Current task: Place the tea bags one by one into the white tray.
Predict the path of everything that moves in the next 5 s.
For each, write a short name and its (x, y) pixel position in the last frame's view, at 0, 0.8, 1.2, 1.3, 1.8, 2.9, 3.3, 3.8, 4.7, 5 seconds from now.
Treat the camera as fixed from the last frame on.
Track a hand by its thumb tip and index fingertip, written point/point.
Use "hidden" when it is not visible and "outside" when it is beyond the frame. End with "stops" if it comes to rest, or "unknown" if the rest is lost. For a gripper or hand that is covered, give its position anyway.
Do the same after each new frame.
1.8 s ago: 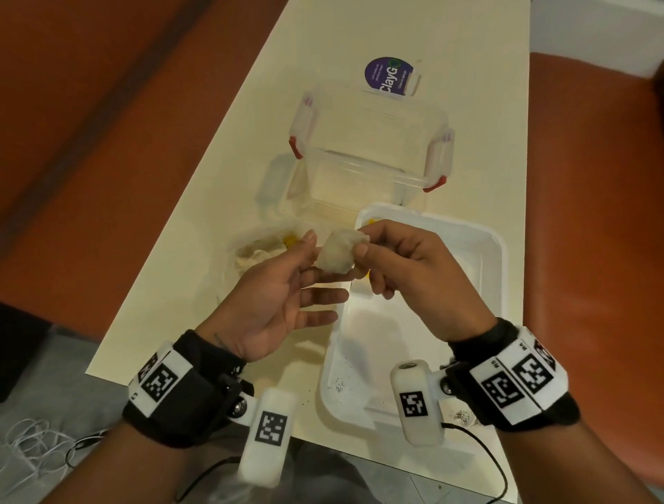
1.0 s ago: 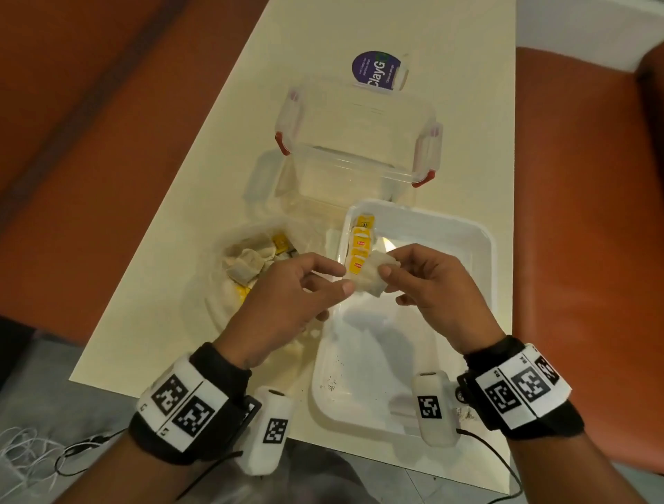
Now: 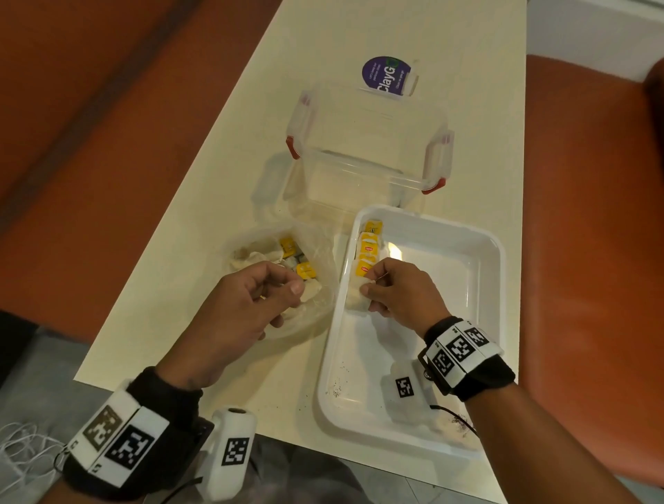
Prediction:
first handful of tea bags: hidden hidden hidden hidden hidden (270, 266) (255, 260) (271, 270) (292, 284) (315, 292)
left hand: (297, 282)/(299, 287) (282, 290)/(296, 272) (309, 303)/(315, 279) (307, 297)/(304, 285) (288, 314)/(319, 276) (257, 262)/(278, 237) (250, 243)/(272, 230) (271, 232)/(293, 247) (298, 279)/(308, 260) (336, 244)/(346, 274)
right hand: (363, 288)/(369, 285) (354, 297)/(379, 283) (320, 273)/(335, 263) (326, 271)/(334, 269) (334, 278)/(340, 265) (335, 278)/(343, 263) (321, 269)/(338, 242) (301, 270)/(297, 246) (350, 267)/(346, 265) (357, 268)/(353, 266)

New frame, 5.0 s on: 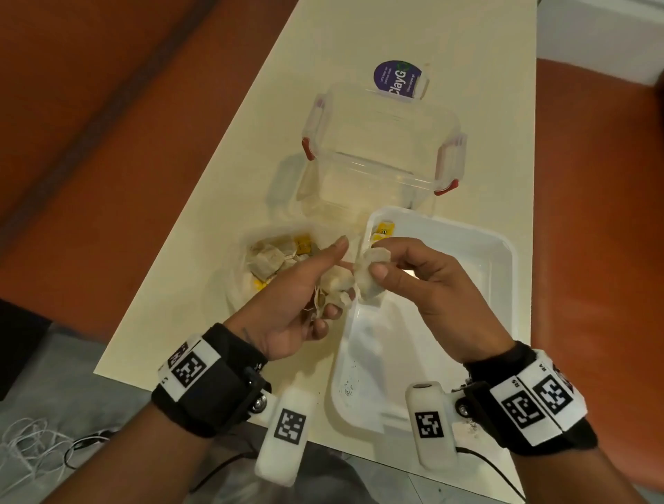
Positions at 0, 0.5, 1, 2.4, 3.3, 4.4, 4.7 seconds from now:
first handful of tea bags: (332, 289) (358, 292) (334, 282) (318, 288) (303, 282) (317, 272) (322, 279)
tea bag with yellow tag: (371, 272) (389, 256) (400, 269) (372, 295) hidden hidden (372, 293)
left hand: (353, 242)/(362, 271) (391, 264)/(383, 268) (363, 276)/(363, 268) (329, 291)/(346, 264) (327, 257)/(327, 256) (353, 278)/(355, 264) (343, 264)/(342, 262)
right hand: (374, 265)/(370, 264) (413, 248)/(391, 252) (407, 264)/(414, 265) (372, 280)/(389, 284) (369, 268)/(366, 267) (373, 271)/(370, 263) (390, 266)/(381, 249)

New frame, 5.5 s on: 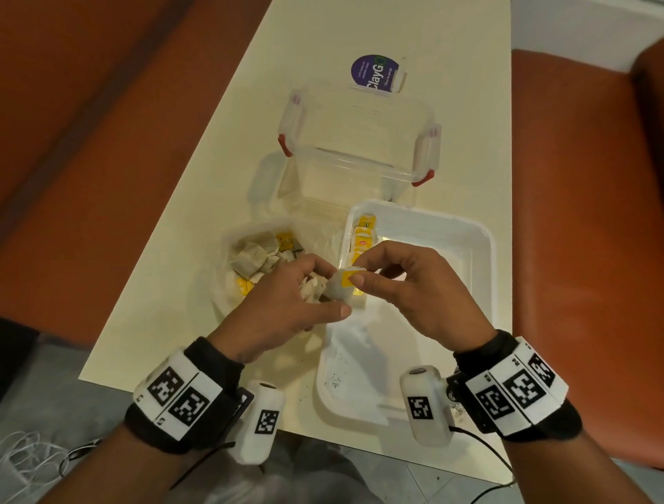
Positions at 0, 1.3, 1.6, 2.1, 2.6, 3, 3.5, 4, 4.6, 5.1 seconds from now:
first handful of tea bags: (313, 287) (280, 277) (283, 276) (290, 279) (325, 289) hidden hidden hidden hidden hidden
tea bag with yellow tag: (343, 283) (351, 302) (351, 303) (349, 307) hidden hidden hidden (348, 302) stops
tea bag with yellow tag: hidden hidden hidden hidden hidden (354, 267) (362, 285) (353, 326) (348, 321) (348, 320)
tea bag with yellow tag: hidden hidden hidden hidden hidden (324, 307) hidden hidden (282, 293) (285, 294)
left hand: (352, 305)/(343, 279) (312, 273)/(307, 275) (299, 270)/(311, 257) (292, 257)/(323, 249) (327, 237)/(369, 264) (352, 276)/(374, 274) (374, 296)/(365, 288) (341, 320)/(336, 326) (318, 290)/(315, 296) (318, 291)/(317, 294)
right hand: (352, 276)/(356, 276) (350, 297)/(359, 284) (355, 299)/(378, 287) (358, 314)/(377, 305) (323, 295)/(333, 267) (352, 281)/(353, 268) (374, 270)/(374, 270) (362, 319)/(361, 315) (353, 314)/(352, 308) (350, 307)/(367, 299)

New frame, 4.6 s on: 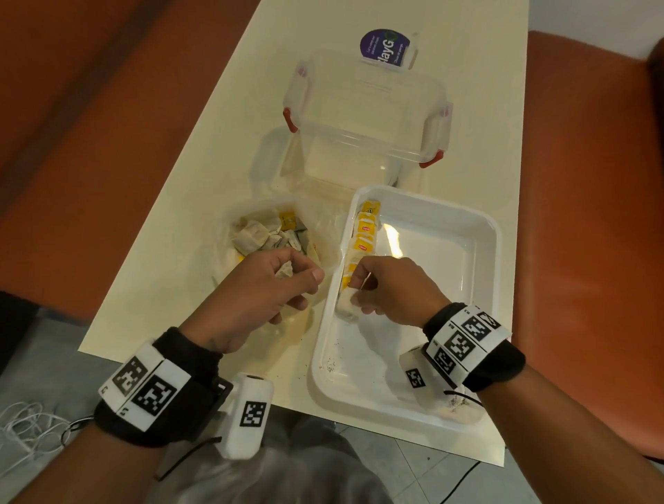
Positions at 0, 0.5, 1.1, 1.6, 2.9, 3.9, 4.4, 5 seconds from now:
tea bag with yellow tag: (284, 270) (287, 271) (281, 277) (293, 277) (365, 283) (349, 319) (351, 310) (347, 311)
left hand: (320, 269)/(318, 274) (321, 270)/(319, 272) (295, 271)/(314, 249) (303, 263)/(326, 241) (371, 295)/(373, 287) (327, 277)/(322, 275) (319, 277)/(319, 276) (315, 276)/(314, 280)
right hand: (355, 296)/(354, 289) (352, 288)/(369, 281) (355, 304)/(374, 318) (339, 308)/(351, 313) (371, 278)/(368, 267) (357, 318)/(357, 315) (357, 305)/(363, 303) (350, 304)/(361, 299)

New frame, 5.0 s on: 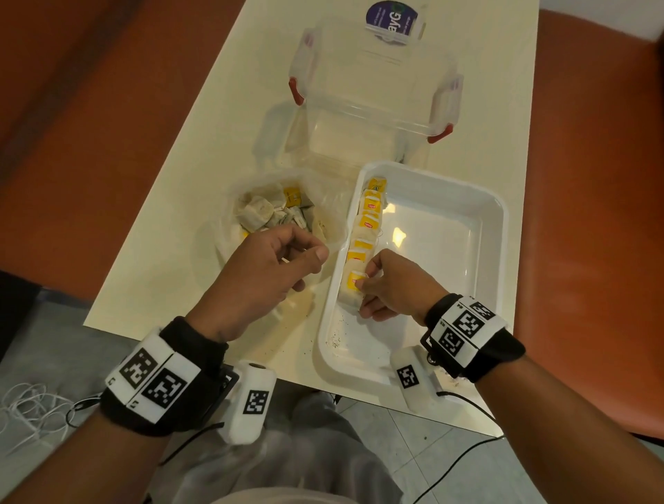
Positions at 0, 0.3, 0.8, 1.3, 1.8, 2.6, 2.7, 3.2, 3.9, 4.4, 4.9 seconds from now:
tea bag with yellow tag: hidden hidden hidden hidden hidden hidden hidden hidden (319, 203) (353, 233) (368, 240)
second handful of tea bags: hidden hidden hidden hidden hidden (277, 235) (272, 229) (275, 212) (274, 209) (303, 263) (319, 276)
left hand: (324, 248)/(322, 253) (322, 243)/(321, 248) (277, 216)/(283, 212) (323, 239)/(329, 211) (292, 217)/(288, 212) (286, 248)/(281, 236) (283, 237)/(281, 222) (266, 208)/(279, 191) (273, 196)/(304, 190) (335, 208)/(345, 239) (361, 239)/(354, 242)
right hand: (356, 281)/(367, 276) (351, 289)/(375, 271) (355, 276)/(384, 270) (343, 222)/(354, 206) (349, 221)/(357, 213) (351, 227)/(356, 220) (349, 227)/(354, 221) (336, 227)/(347, 219) (325, 206)/(319, 197) (371, 234)/(349, 229) (387, 230)/(370, 211)

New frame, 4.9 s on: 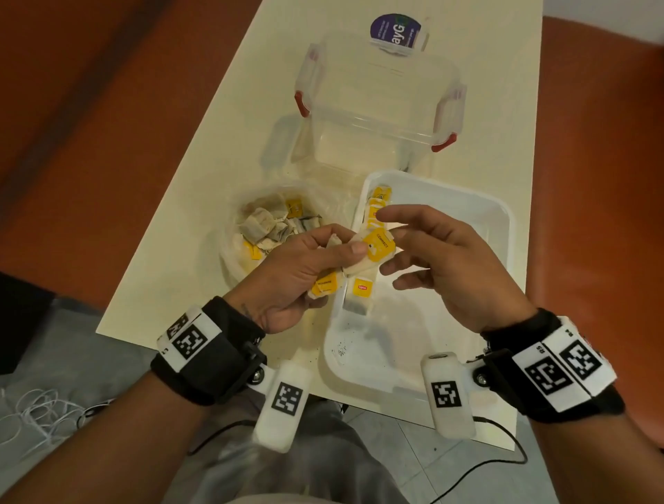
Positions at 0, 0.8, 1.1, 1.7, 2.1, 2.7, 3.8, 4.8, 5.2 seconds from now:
tea bag with yellow tag: (371, 249) (359, 337) (357, 313) (357, 303) stops
tea bag with yellow tag: hidden hidden hidden (329, 273) (336, 266) (359, 254) (351, 338) (353, 316) (357, 315)
second handful of tea bags: (324, 285) (305, 281) (309, 278) (311, 256) (314, 251) (324, 254) (308, 260) (325, 259) (346, 262)
left hand: (365, 248)/(358, 251) (339, 249)/(339, 254) (335, 242)/(337, 250) (329, 257)/(341, 246) (334, 270)/(335, 245) (359, 269)/(345, 248) (339, 264)/(330, 262) (321, 252)/(344, 249) (343, 264)/(359, 244)
right hand: (391, 238)/(374, 221) (361, 331)/(359, 323) (360, 303)/(361, 301) (357, 300)/(362, 279) (361, 280)/(374, 271) (375, 252)/(376, 246) (359, 335)/(354, 327) (367, 313)/(372, 300) (364, 260)/(373, 257)

